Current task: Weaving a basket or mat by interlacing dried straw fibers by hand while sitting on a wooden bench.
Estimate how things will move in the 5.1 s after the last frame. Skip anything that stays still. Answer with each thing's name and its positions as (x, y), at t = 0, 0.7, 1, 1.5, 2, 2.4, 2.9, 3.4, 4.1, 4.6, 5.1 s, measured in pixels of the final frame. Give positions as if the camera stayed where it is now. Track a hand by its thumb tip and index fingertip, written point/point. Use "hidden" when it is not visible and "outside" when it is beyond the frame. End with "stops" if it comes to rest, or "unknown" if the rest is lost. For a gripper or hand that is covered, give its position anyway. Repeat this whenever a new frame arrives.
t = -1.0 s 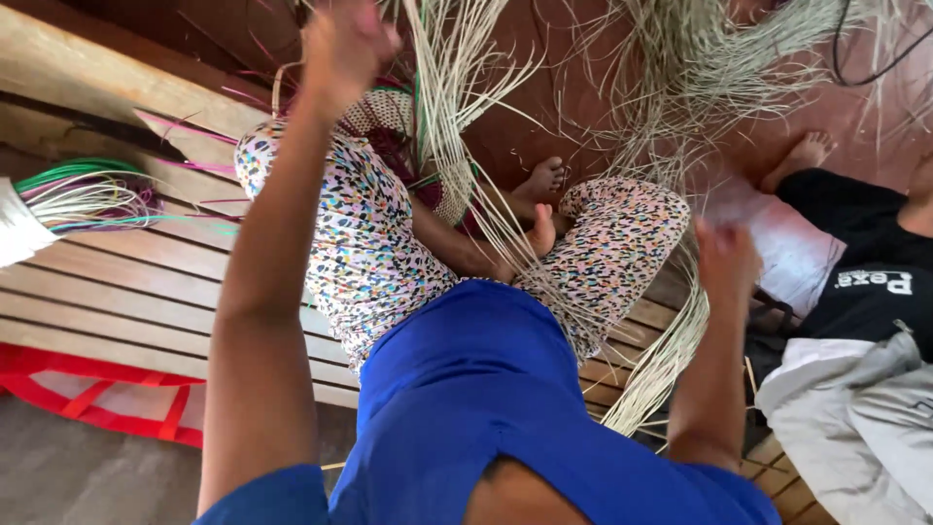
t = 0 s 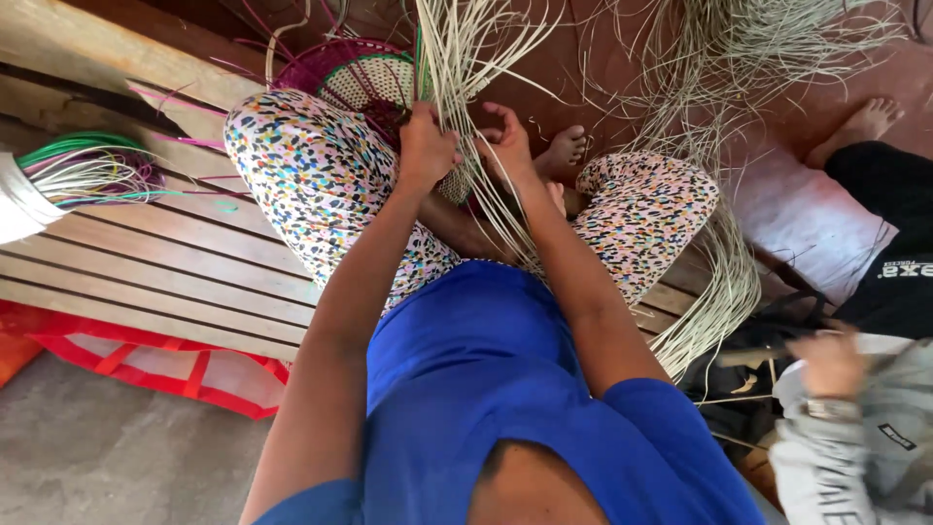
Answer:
partly woven straw basket: (402, 122) (424, 123) (424, 123) (420, 123) (422, 124) (420, 126) (412, 120) (418, 120) (421, 124) (412, 125) (420, 125)
single pale straw strand: hidden (533, 164) (526, 79) (548, 86) (587, 72) (575, 73) (519, 82) (544, 84) (525, 76) (525, 71) (518, 79)
left hand: (451, 129)/(440, 116) (451, 112)/(441, 99) (488, 46)/(487, 67) (506, 90)/(508, 120) (472, 131)/(482, 142) (468, 130)/(480, 146) (471, 125)/(469, 141) (517, 94)/(526, 117) (513, 115)/(523, 121) (469, 130)/(468, 119) (483, 119)/(490, 127)
right hand: (471, 140)/(491, 99) (514, 90)/(519, 114) (521, 118)/(508, 113) (490, 124)/(492, 131) (491, 122)/(491, 124) (491, 124)/(491, 126) (474, 118)/(476, 115) (492, 123)/(488, 124) (484, 144)/(483, 131) (469, 116)/(470, 118) (479, 123)/(484, 118)

